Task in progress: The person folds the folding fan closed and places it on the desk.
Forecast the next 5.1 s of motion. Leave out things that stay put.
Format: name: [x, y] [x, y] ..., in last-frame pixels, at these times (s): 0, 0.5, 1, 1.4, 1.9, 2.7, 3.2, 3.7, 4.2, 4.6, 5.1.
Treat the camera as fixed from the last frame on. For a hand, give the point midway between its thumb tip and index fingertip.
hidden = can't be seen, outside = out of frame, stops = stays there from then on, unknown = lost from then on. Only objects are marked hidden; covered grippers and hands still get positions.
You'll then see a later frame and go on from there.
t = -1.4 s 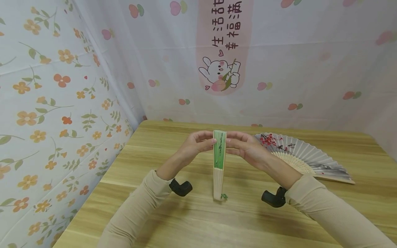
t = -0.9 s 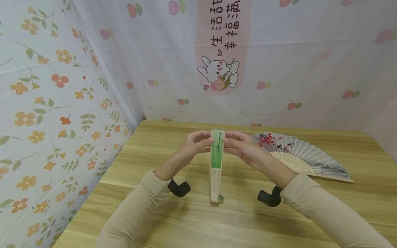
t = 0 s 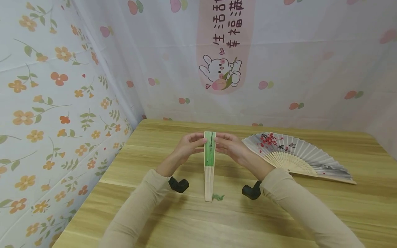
left hand: [209, 139] [211, 140] [211, 141] [211, 144] [211, 145] [211, 146] [210, 145] [211, 144] [217, 143] [228, 148] [241, 149]
right hand: [216, 137] [217, 139] [219, 142] [221, 145] [219, 146] [220, 148] [221, 148] [222, 148] [229, 151] [242, 160] [266, 162]

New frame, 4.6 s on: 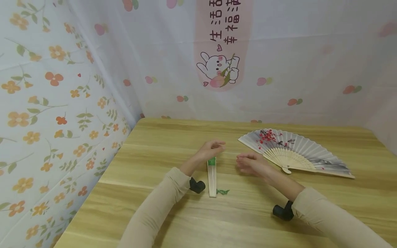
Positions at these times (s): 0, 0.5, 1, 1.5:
left hand: [227, 146] [240, 147] [248, 137] [246, 134]
right hand: [242, 158] [265, 159] [297, 156] [320, 153]

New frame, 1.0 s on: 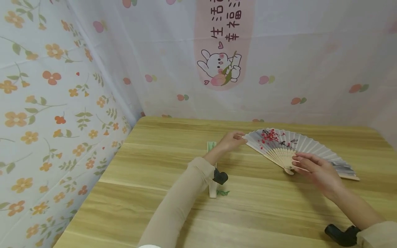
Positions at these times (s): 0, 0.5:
right hand: [300, 157] [324, 155]

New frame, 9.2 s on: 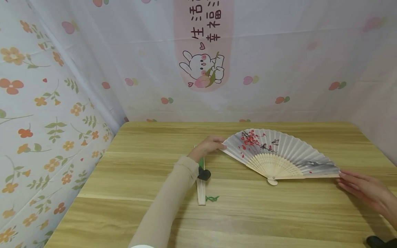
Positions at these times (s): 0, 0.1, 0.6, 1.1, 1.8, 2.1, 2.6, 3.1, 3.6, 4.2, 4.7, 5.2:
grey-white folding fan with red blossoms: [277, 154] [276, 153] [276, 152] [276, 153] [267, 152] [262, 151] [252, 151] [245, 144] [238, 141] [234, 139] stops
left hand: [229, 146] [228, 146] [226, 147] [223, 150] [212, 152] [206, 152] [197, 151] [189, 146] [183, 142] stops

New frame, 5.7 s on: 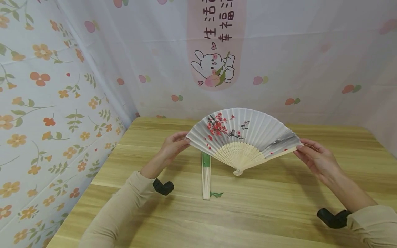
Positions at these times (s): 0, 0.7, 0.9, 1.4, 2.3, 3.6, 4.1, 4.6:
grey-white folding fan with red blossoms: [241, 142] [242, 143] [242, 143] [240, 146] [239, 148] [237, 151] stops
left hand: [191, 137] [193, 137] [193, 137] [194, 137] [196, 136] [199, 133] stops
right hand: [302, 144] [302, 143] [303, 143] [299, 144] [295, 144] [289, 142] [288, 142] [286, 141]

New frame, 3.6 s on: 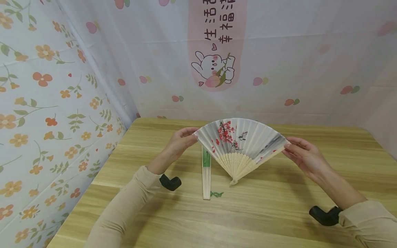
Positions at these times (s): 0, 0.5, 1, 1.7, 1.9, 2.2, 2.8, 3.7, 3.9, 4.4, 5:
grey-white folding fan with red blossoms: [238, 151] [238, 152] [238, 152] [236, 155] [237, 155] [237, 157] [238, 160] [240, 162] [240, 162] [238, 163] [235, 162]
left hand: [200, 133] [202, 134] [203, 133] [205, 132] [206, 132] [208, 133] [212, 134] [215, 135] stops
right hand: [289, 142] [288, 142] [285, 141] [283, 140] [283, 140] [281, 140] [278, 139] [278, 138] [278, 138] [276, 139] [271, 138]

